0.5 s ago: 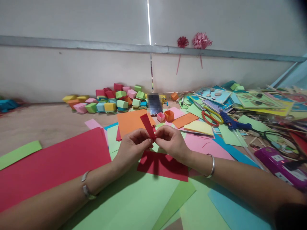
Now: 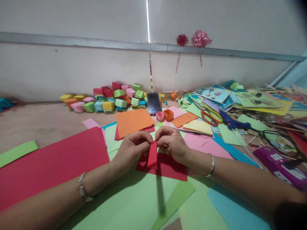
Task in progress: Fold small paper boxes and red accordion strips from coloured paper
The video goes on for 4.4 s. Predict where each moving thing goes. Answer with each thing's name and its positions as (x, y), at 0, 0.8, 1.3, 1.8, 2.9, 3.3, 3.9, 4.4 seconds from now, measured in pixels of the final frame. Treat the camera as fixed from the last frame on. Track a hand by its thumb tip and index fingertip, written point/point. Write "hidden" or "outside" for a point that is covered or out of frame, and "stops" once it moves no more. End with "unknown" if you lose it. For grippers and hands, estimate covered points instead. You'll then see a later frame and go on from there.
narrow red accordion paper strip: (153, 154) (159, 163) (153, 162) (155, 166) (154, 125) (151, 124) (150, 131) (151, 143)
left hand: (155, 144)/(151, 143) (152, 142)/(152, 142) (155, 140)/(151, 134) (157, 144)/(152, 144) (155, 136)/(152, 135) (157, 140)/(152, 136) (156, 141)/(151, 142) (152, 144)/(149, 141)
right hand: (157, 143)/(158, 140) (154, 141)/(156, 138) (155, 140)/(156, 142) (156, 142)/(159, 146) (152, 134)/(155, 135) (153, 136)/(156, 132) (154, 140)/(155, 139) (154, 142)/(154, 141)

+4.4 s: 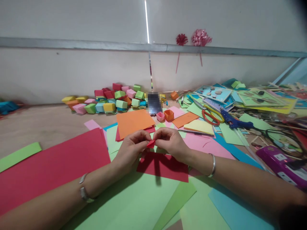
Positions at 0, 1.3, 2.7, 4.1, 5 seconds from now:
narrow red accordion paper strip: (151, 144) (151, 156) (155, 130) (154, 141) (155, 151)
left hand: (153, 145)/(150, 142) (155, 139)/(151, 142) (157, 141)/(154, 138) stops
right hand: (155, 143)/(155, 142) (155, 138)/(156, 144) (153, 137)/(158, 134) (156, 143)/(157, 139) (155, 141)/(156, 136)

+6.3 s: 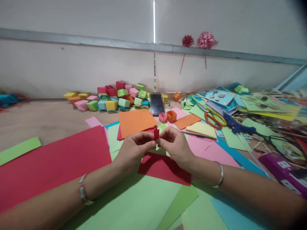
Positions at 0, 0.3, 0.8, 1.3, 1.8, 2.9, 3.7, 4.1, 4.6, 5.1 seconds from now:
narrow red accordion paper strip: (156, 134) (156, 135) (153, 142) (156, 147) (155, 148) (156, 139) (154, 138) (156, 141) stops
left hand: (159, 142)/(155, 139) (159, 143)/(155, 140) (156, 149)/(153, 144) (156, 147)/(155, 143) (157, 145)/(152, 141) (158, 139)/(151, 137) (157, 141)/(153, 140) (160, 143)/(154, 141) (158, 146)/(155, 142) (158, 143)/(155, 140)
right hand: (155, 139)/(160, 139) (154, 142)/(158, 141) (157, 146)/(158, 144) (160, 144)/(157, 144) (159, 143)/(157, 145) (157, 139)/(158, 141) (154, 143)/(156, 142) (156, 144)/(158, 141) (158, 145)/(157, 145) (158, 143)/(157, 143)

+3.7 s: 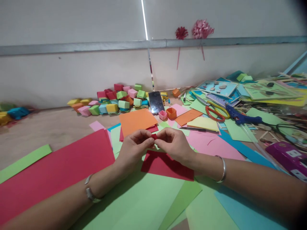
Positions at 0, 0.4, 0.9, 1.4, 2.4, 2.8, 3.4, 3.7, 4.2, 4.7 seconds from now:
narrow red accordion paper strip: (154, 137) (156, 140) (156, 142) (156, 141) (152, 136) (154, 146) (156, 135) (158, 136) (165, 143) (160, 137)
left hand: (157, 139)/(152, 138) (159, 141)/(154, 139) (158, 144)/(155, 140) (158, 141)/(155, 138) (150, 138)/(148, 140) (155, 141)/(151, 144) (160, 137)/(155, 134) (160, 139)/(155, 135) (162, 147)/(159, 142) (158, 142)/(154, 140)
right hand: (154, 141)/(156, 140) (156, 142)/(158, 139) (158, 143)/(157, 143) (159, 141)/(157, 141) (149, 138)/(161, 145) (150, 139)/(162, 148) (158, 124)/(162, 140) (163, 106)/(166, 119) (251, 197)/(244, 206) (269, 205)/(266, 214)

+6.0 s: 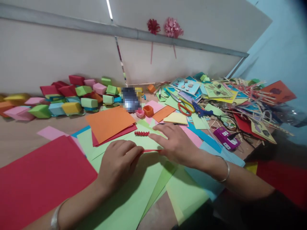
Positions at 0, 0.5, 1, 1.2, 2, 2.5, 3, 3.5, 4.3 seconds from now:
small red rectangular paper sheet: (148, 151) (146, 159) (146, 159) (145, 160) (146, 158) (147, 160) (146, 161) (146, 159) (145, 157)
left hand: (139, 149)/(141, 152) (132, 167)/(132, 174) (128, 166)/(139, 165) (139, 164)/(140, 149) (135, 158)/(138, 163) (135, 161)/(138, 164) (133, 159)/(135, 165) (130, 160)/(134, 165) (144, 156)/(130, 165)
right hand: (157, 145)/(152, 139) (158, 151)/(161, 154) (156, 157)/(155, 154) (155, 157)/(154, 155) (152, 158)/(152, 153) (155, 153)/(157, 158) (156, 152)/(159, 157) (153, 150)/(160, 152) (150, 159)/(149, 160)

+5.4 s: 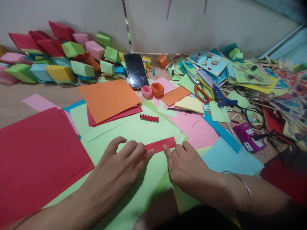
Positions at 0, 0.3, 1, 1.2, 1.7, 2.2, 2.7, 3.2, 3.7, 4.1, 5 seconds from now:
small red rectangular paper sheet: (153, 148) (152, 148) (149, 148) (150, 146) (153, 147) (152, 151) (164, 185) (158, 159) (156, 157) (156, 162) (158, 158)
right hand: (173, 158)/(164, 148) (175, 156)/(163, 147) (166, 141)/(160, 139) (168, 141)/(167, 146) (172, 138)/(167, 138) (167, 146)/(162, 128) (156, 171)/(161, 176) (161, 158)/(163, 163) (162, 154)/(165, 162) (162, 159)/(168, 165) (170, 159)/(174, 162)

